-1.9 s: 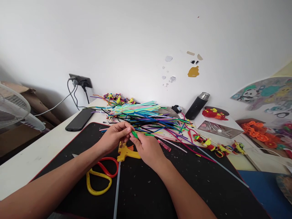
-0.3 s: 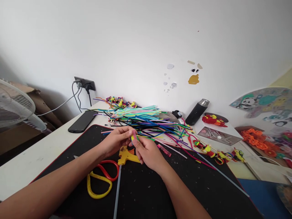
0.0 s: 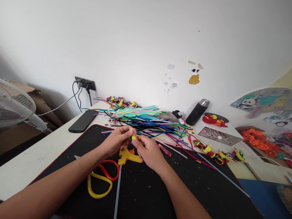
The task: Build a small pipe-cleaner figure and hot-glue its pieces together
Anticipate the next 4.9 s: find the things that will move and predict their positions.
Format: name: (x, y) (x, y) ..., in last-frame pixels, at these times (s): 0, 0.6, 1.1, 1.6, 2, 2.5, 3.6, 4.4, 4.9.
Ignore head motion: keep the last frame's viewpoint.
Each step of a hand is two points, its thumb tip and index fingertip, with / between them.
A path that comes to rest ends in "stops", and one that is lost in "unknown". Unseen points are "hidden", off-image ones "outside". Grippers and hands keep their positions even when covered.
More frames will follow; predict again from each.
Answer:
right hand: (132, 138)/(131, 145) (132, 140)/(132, 142) (132, 141)/(134, 147) (133, 139)/(133, 145) (133, 138)/(132, 147) (130, 143)/(136, 149) (132, 139)/(128, 148) (133, 138)/(129, 147) (133, 138)/(131, 146)

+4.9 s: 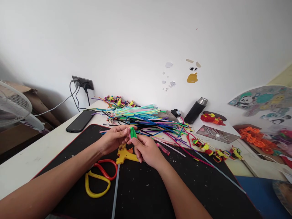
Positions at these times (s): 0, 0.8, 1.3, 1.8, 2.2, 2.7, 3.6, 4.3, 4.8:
right hand: (131, 137)/(129, 145) (129, 138)/(129, 143) (128, 142)/(129, 146) (129, 141)/(129, 142) (129, 139)/(130, 144) (134, 134)/(134, 145) (132, 136)/(131, 140) (132, 136)/(130, 142) (134, 134)/(131, 142)

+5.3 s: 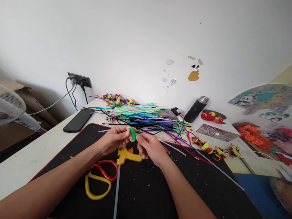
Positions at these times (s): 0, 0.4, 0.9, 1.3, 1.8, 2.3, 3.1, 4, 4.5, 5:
small purple pipe-cleaner piece: hidden (153, 143) (152, 143) (149, 142) (145, 142) hidden hidden hidden hidden hidden
left hand: (130, 132)/(134, 132) (127, 126)/(127, 131) (126, 124)/(126, 131) (128, 126)/(127, 133) (128, 126)/(127, 133) (127, 125)/(126, 131) (120, 119)/(121, 126) (124, 122)/(124, 126) (127, 125)/(126, 127) (128, 126)/(126, 127)
right hand: (136, 135)/(135, 143) (155, 124)/(152, 128) (152, 138)/(153, 141) (151, 143)/(152, 144) (149, 141)/(149, 143) (128, 156)/(132, 146) (127, 155)/(128, 151) (148, 127)/(142, 133) (143, 130)/(141, 138) (142, 130)/(141, 140)

